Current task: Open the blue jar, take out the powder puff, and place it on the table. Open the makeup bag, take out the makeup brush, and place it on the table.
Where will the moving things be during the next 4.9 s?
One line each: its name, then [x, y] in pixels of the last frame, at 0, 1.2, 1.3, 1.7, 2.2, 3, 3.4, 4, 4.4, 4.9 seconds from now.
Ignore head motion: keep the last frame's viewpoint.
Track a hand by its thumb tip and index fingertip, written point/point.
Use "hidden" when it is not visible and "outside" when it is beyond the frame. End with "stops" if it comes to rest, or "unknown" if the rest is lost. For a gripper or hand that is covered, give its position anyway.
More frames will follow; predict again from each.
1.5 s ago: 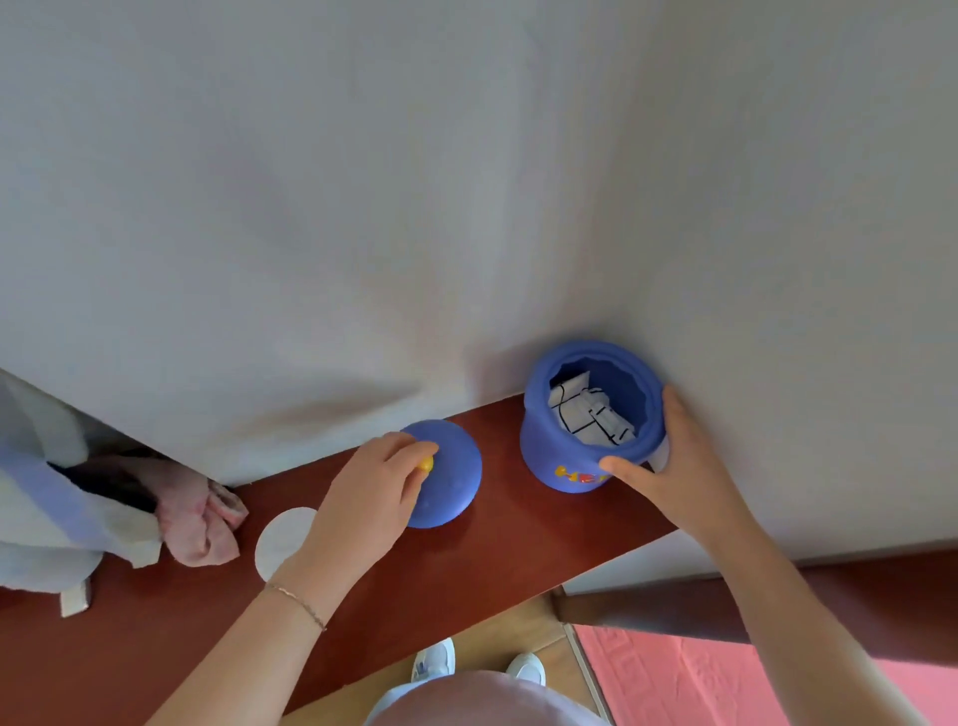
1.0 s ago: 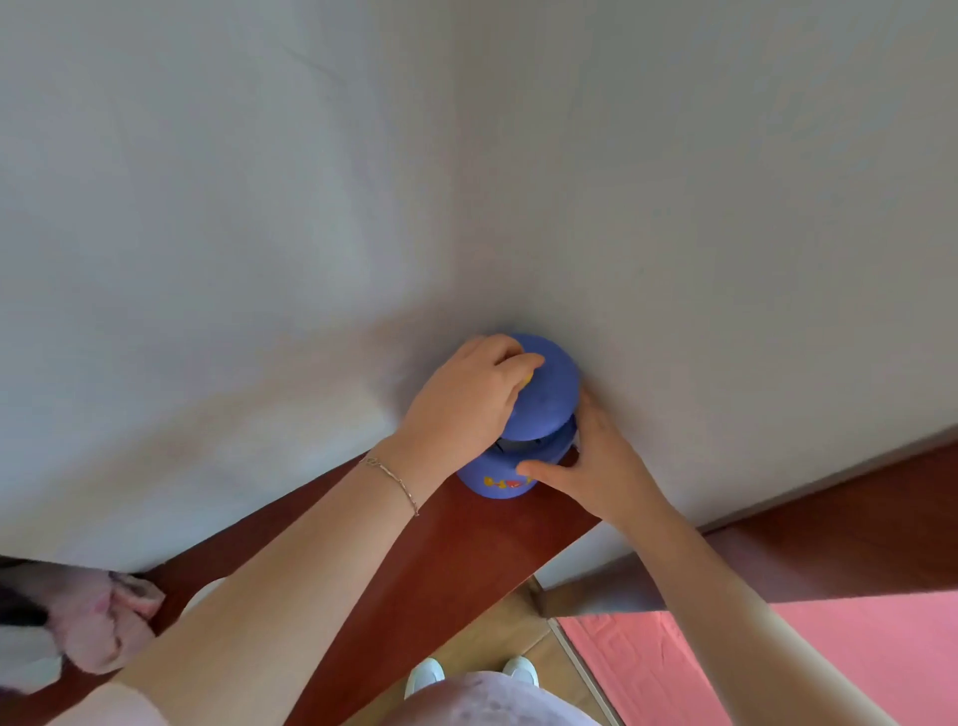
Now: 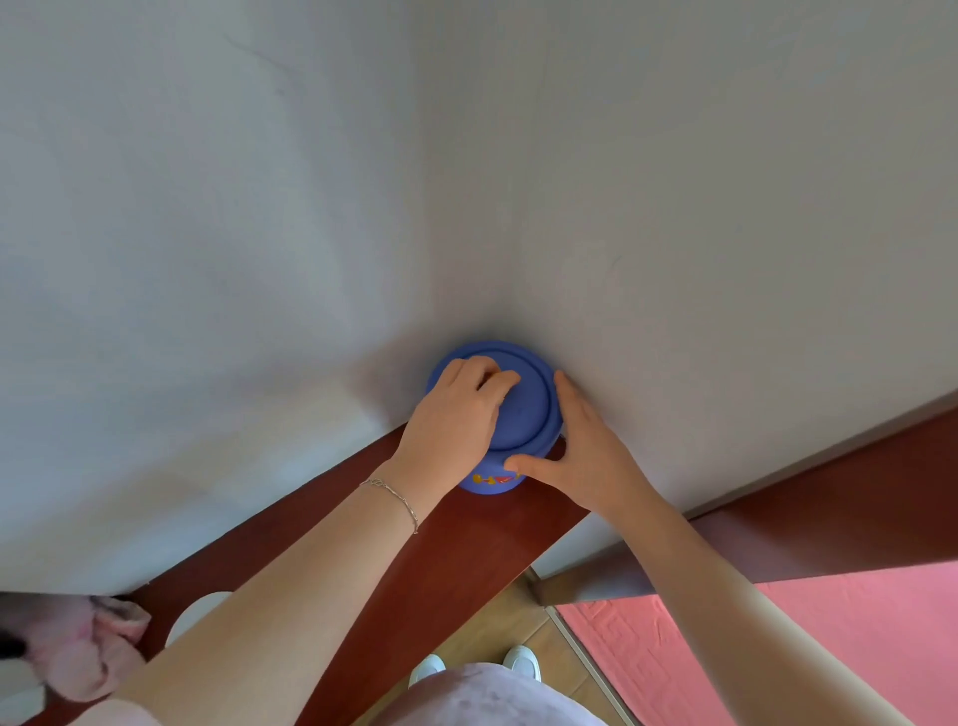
blue jar lid with yellow knob: [500, 398] [356, 523] hidden hidden hidden hidden hidden hidden hidden hidden
left hand: [485, 418]/[500, 390] outside outside unknown
right hand: [505, 459]/[556, 369] outside outside outside unknown

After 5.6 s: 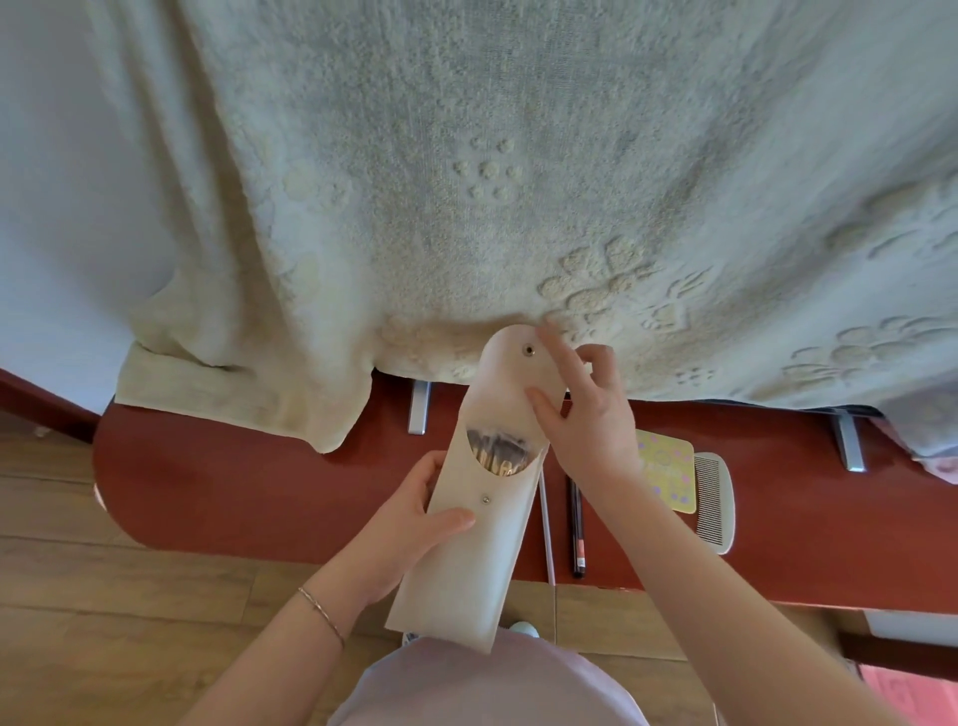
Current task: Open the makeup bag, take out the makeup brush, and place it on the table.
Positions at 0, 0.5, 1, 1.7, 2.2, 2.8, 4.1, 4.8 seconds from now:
cream makeup brush pouch: [473, 516] [459, 517] [433, 522] [428, 520] [443, 522] [403, 531] [421, 521] [422, 529]
makeup brush in clear sleeve: hidden hidden [527, 420] [508, 493] [534, 465] stops
makeup brush in clear sleeve: hidden hidden hidden hidden hidden [509, 418] [501, 482] [508, 463]
left hand: [474, 521]/[476, 473] [474, 482]/[467, 446] [446, 491]/[442, 461] [437, 480]/[427, 461] [451, 487]/[453, 462] [417, 500]/[418, 476] [428, 493]/[424, 478] [409, 461]/[441, 485]
right hand: [533, 389]/[538, 333] [484, 465]/[509, 438] [579, 357]/[578, 367] [520, 416]/[526, 414] [450, 453]/[468, 433] [555, 361]/[562, 368] [491, 489]/[488, 458] [445, 480]/[432, 476]

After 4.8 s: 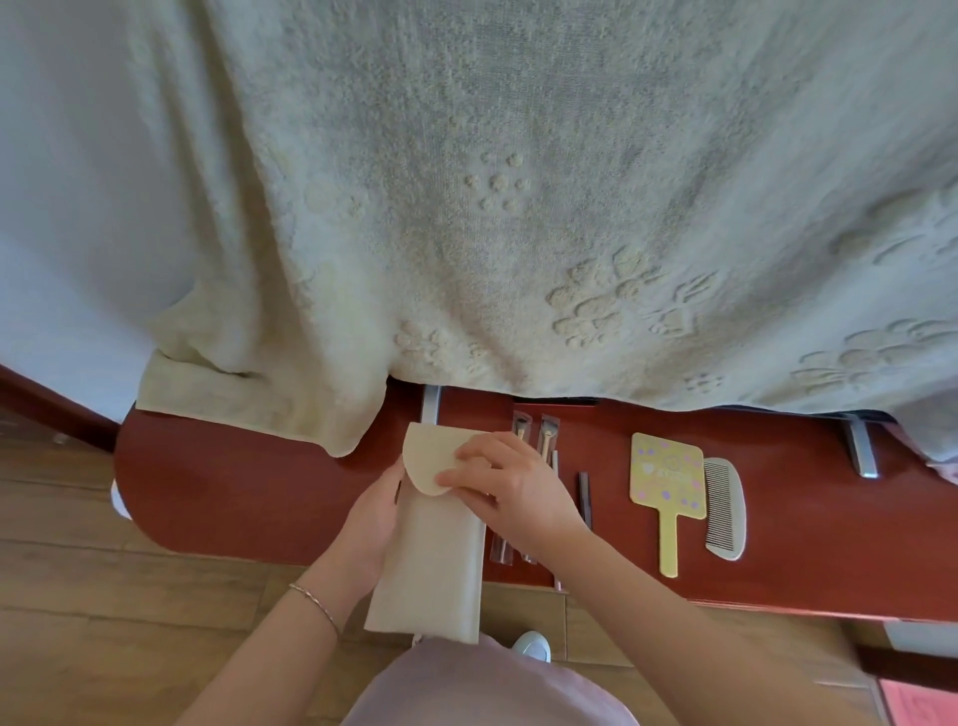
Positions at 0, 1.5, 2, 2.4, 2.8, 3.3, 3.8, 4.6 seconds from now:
cream makeup brush pouch: [434, 531] [463, 486] [454, 482] stops
makeup brush in clear sleeve: [510, 479] [510, 479] [531, 463] [526, 452] [538, 456] stops
thin white makeup pencil: [555, 472] [555, 472] [555, 472] [603, 501] [606, 505] [597, 488] [592, 456] [558, 473]
small silver pencil cap: hidden hidden hidden hidden hidden hidden [581, 416] [562, 425]
left hand: [421, 464]/[452, 489] [474, 449]/[443, 418] [524, 527]/[544, 507] [516, 515]/[527, 493] [525, 509]/[531, 491] [552, 495]/[553, 470] [553, 470]/[569, 478] [539, 478]/[538, 455]
right hand: [456, 483]/[443, 480] [506, 496]/[492, 457] [562, 475]/[570, 476] [560, 470]/[569, 471] [560, 469]/[578, 461] [568, 449]/[573, 461] [570, 412]/[557, 431] [598, 432]/[603, 421]

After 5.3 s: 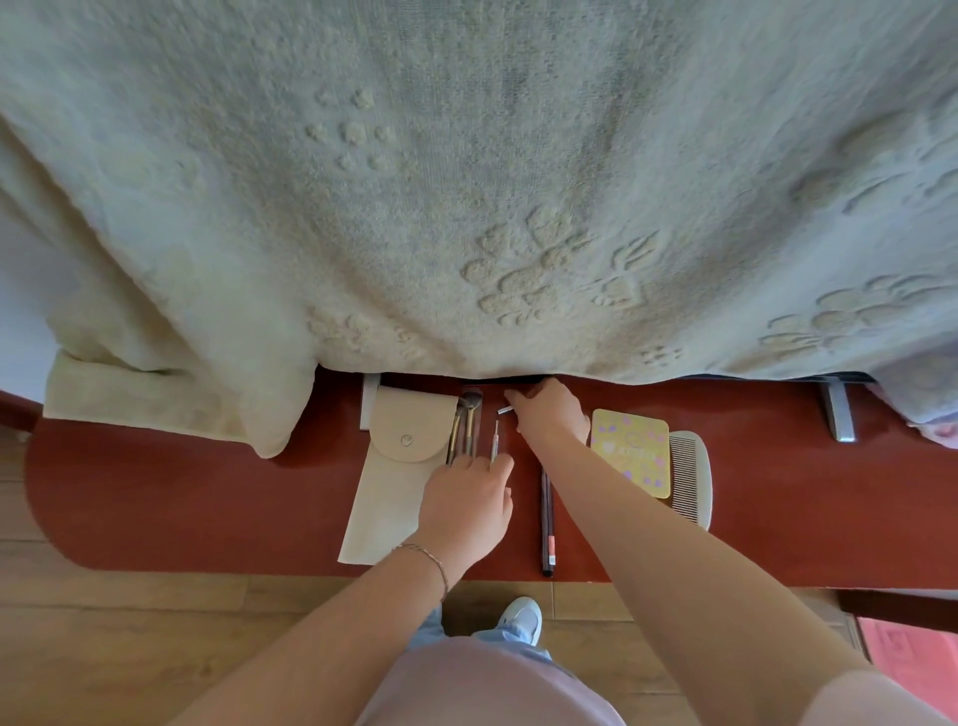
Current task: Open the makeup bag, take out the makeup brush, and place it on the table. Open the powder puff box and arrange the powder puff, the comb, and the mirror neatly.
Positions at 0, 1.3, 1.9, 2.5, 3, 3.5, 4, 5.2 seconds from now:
thin white makeup pencil: [494, 454] [489, 475] stops
dark makeup pen: [548, 524] [553, 480] [530, 479] [551, 448] [555, 458] [542, 469] stops
dark pen cap: hidden [574, 431] [592, 430] [560, 410] [551, 412] [549, 402] stops
left hand: [515, 472]/[511, 448] [557, 486]/[545, 492] [524, 483]/[522, 493] [555, 482]/[554, 431] [564, 490]/[571, 445] [598, 516]/[605, 476] [851, 586]/[845, 536] outside
right hand: [512, 385]/[529, 398] [568, 419]/[573, 443] [599, 429]/[591, 433] [573, 408]/[558, 396] [579, 408]/[554, 389] [656, 518]/[642, 489] outside outside

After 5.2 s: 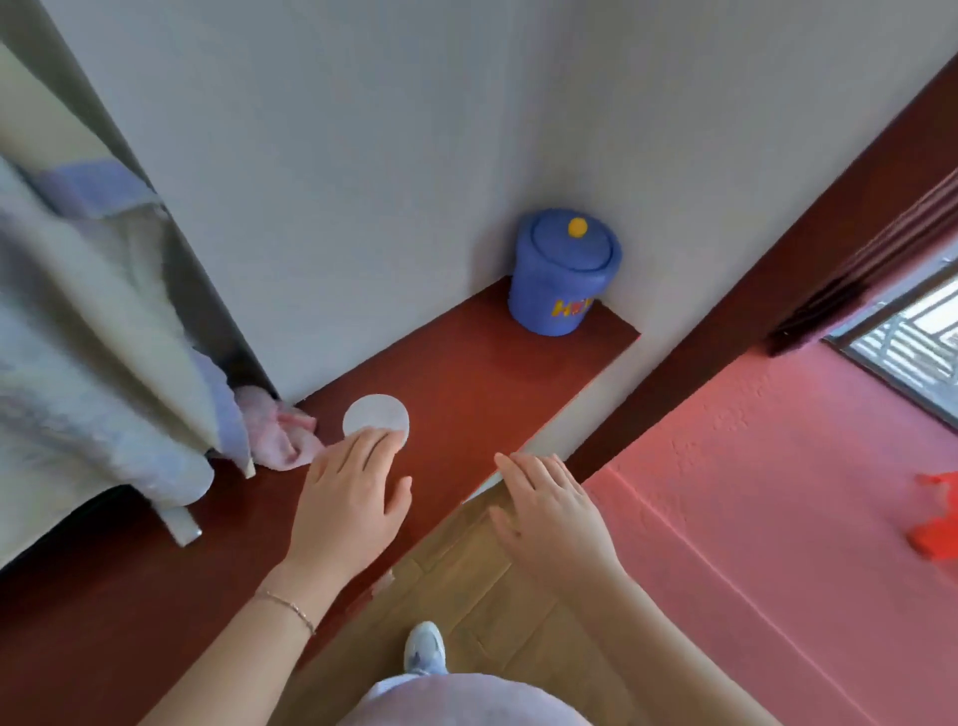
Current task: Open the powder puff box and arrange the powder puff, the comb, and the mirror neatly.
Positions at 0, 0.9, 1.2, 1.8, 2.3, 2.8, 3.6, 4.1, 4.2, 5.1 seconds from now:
round white powder puff box: [376, 422] [371, 430] [356, 436] [288, 538] outside [52, 724] [124, 650] [85, 674] stops
left hand: [403, 482]/[396, 448] [351, 466]/[323, 443] [314, 424]/[349, 415] [199, 551]/[267, 507] outside/[98, 673] outside [140, 694]/[52, 652] outside outside outside
right hand: [495, 504]/[501, 467] [366, 457]/[334, 409] [349, 455]/[313, 400] [282, 568]/[204, 532] outside/[37, 674] [15, 621]/[53, 635] [120, 541]/[142, 569] [67, 614]/[90, 568] [12, 692]/[34, 638] [125, 621]/[175, 564]

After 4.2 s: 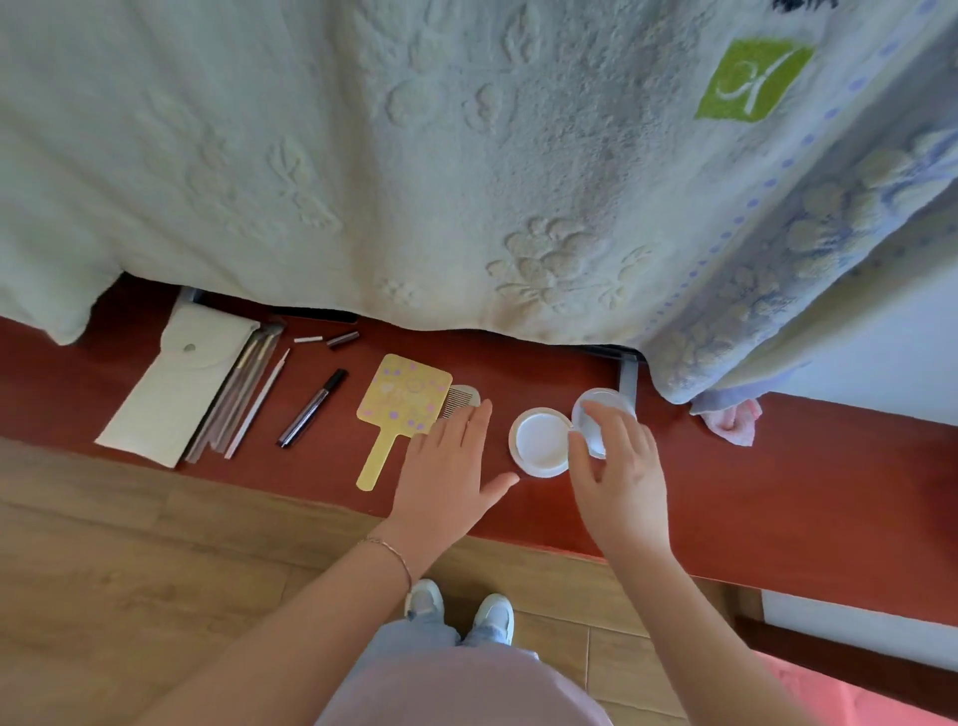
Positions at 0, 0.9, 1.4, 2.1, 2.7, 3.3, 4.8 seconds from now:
dark makeup pen: [311, 409] [311, 409] [311, 409] [311, 409] [311, 409] [311, 409] [358, 420]
yellow hand mirror: [403, 401] [403, 401] [403, 401] [400, 397] [417, 395] [423, 393] [433, 392]
white comb: [460, 404] [468, 424] [480, 395] [478, 415] [494, 417] [493, 410] [477, 413]
left hand: [513, 477]/[480, 407] [447, 490]/[468, 453] [510, 491]/[504, 417] [471, 442]/[472, 408] [391, 497]/[408, 443] [398, 475]/[410, 423] [349, 455]/[362, 420]
right hand: [577, 433]/[579, 408] [607, 442]/[645, 435] [631, 436]/[634, 416] [614, 437]/[621, 404] [484, 488]/[486, 443] [463, 459]/[474, 431] [359, 358]/[340, 337]

